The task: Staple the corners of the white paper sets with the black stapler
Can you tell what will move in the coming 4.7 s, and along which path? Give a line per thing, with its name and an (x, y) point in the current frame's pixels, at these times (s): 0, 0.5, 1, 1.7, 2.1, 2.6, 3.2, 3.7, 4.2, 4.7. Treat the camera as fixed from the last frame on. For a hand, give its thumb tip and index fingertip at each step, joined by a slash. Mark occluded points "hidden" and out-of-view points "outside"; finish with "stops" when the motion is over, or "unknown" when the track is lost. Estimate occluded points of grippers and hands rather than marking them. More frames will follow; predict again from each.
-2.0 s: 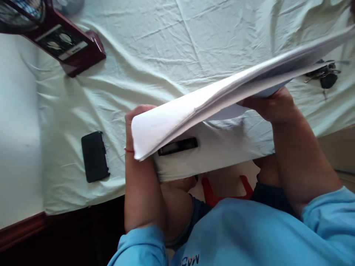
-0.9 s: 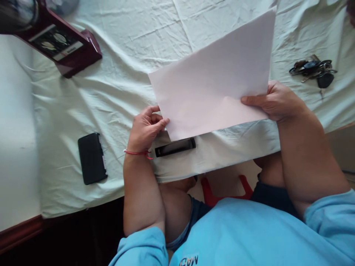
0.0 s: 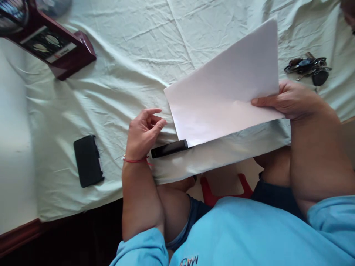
stack of white paper: (226, 92) (228, 93) (225, 91) (215, 73) (205, 87) (198, 78) (200, 79) (203, 78) (206, 78) (207, 79)
left hand: (169, 120)/(162, 112) (177, 144)/(173, 143) (180, 144)/(169, 146) (160, 115)/(161, 118) (169, 122)/(160, 132) (158, 116)/(156, 124) (145, 119)/(142, 127) (143, 116)/(140, 124) (145, 115)/(139, 120) (135, 108)/(138, 118)
right hand: (247, 105)/(251, 100) (249, 105)/(251, 100) (246, 102)/(250, 98) (238, 95)/(243, 85) (229, 93)/(231, 90) (220, 90)/(225, 86) (220, 94)/(224, 92) (222, 95)/(226, 91) (224, 95)/(228, 92) (226, 95)/(230, 90)

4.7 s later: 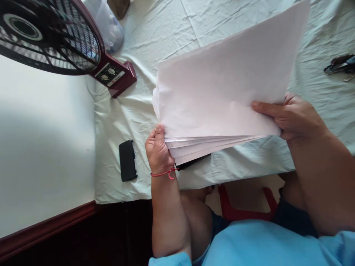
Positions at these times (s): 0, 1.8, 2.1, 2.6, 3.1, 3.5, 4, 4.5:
stack of white paper: (226, 90) (219, 108) (215, 113) (224, 101) (227, 92) (235, 95) (245, 96) (245, 101)
left hand: (163, 120)/(165, 128) (153, 139)/(149, 127) (176, 130)/(168, 128) (183, 134)/(177, 128) (187, 127)/(189, 130) (190, 136)/(186, 132) (195, 140)/(190, 138) (201, 153)/(198, 150)
right hand: (247, 104)/(252, 99) (249, 110)/(262, 102) (242, 114)/(246, 110) (242, 115)/(247, 102) (250, 109)/(252, 110) (257, 111)/(258, 110) (270, 111)/(270, 108) (272, 111)/(272, 110)

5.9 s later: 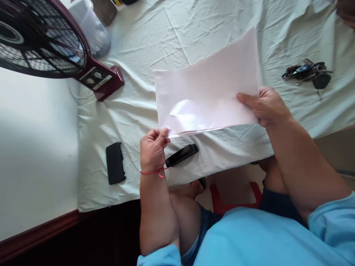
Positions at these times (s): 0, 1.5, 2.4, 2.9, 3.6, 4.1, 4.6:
stack of white paper: (211, 92) (210, 86) (206, 86) (199, 69) (201, 98) (199, 106) (208, 103)
left hand: (173, 126)/(164, 137) (155, 121)/(160, 130) (155, 122)/(156, 133) (156, 123)/(147, 124) (158, 127)/(147, 130) (165, 128)/(156, 123) (171, 129)/(167, 127)
right hand: (231, 95)/(237, 93) (233, 93)/(238, 91) (230, 93)/(235, 92) (230, 95)/(235, 89) (224, 110)/(232, 104) (223, 114)/(228, 103) (224, 115)/(228, 104)

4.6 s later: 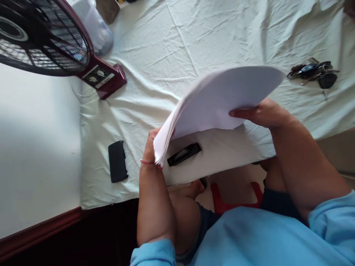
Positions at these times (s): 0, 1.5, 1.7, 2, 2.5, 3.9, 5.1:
stack of white paper: (211, 102) (205, 130) (201, 118) (205, 100) (204, 95) (209, 99) (229, 101)
right hand: (227, 114)/(230, 103) (228, 113)/(228, 109) (226, 109)/(231, 105) (228, 104)/(232, 99) (227, 108)/(231, 99) (229, 108)/(233, 104) (246, 107)/(250, 102)

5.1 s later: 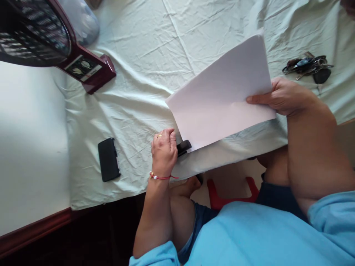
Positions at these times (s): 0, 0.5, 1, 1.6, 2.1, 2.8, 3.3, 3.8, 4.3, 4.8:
stack of white paper: (225, 96) (223, 96) (217, 72) (211, 66) (213, 69) (198, 75) (200, 78) (200, 81) (198, 81) (194, 88)
black stapler: (181, 149) (184, 148) (177, 147) (175, 141) (176, 136) (167, 139) (167, 139) (167, 139) hidden hidden
left hand: (173, 133)/(176, 131) (174, 134)/(180, 129) (161, 117)/(161, 124) (180, 137)/(175, 132) (174, 143)/(174, 133) (151, 116)/(156, 121) (160, 119)/(161, 128) (153, 117)/(156, 126) (155, 118)/(153, 126) (148, 115)/(152, 117)
right hand: (242, 103)/(246, 98) (241, 100)/(245, 96) (236, 91)/(243, 81) (230, 87)/(238, 77) (226, 88)/(236, 79) (223, 91)/(232, 80) (225, 87)/(234, 80) (224, 89)/(233, 81) (224, 89)/(232, 83) (222, 95)/(228, 87)

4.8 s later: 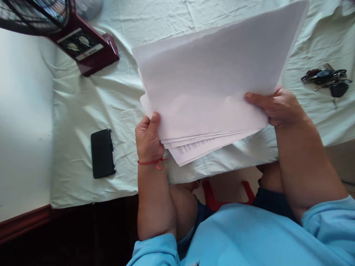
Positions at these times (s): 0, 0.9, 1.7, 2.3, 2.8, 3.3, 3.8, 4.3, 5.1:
stack of white paper: (214, 85) (213, 79) (217, 114) (218, 109) (222, 111) (216, 97) (224, 114) (229, 92) (232, 72)
left hand: (160, 108)/(160, 111) (157, 112)/(156, 116) (161, 125)/(155, 122) (178, 137)/(170, 129) (176, 142)/(172, 133) (174, 120)/(171, 119) unknown
right hand: (242, 96)/(246, 89) (247, 100)/(252, 87) (251, 107)/(255, 96) (248, 116)/(252, 101) (247, 118)/(253, 105) (243, 111)/(241, 101) (246, 116)/(253, 104) (244, 111)/(247, 97) (249, 95)/(258, 86)

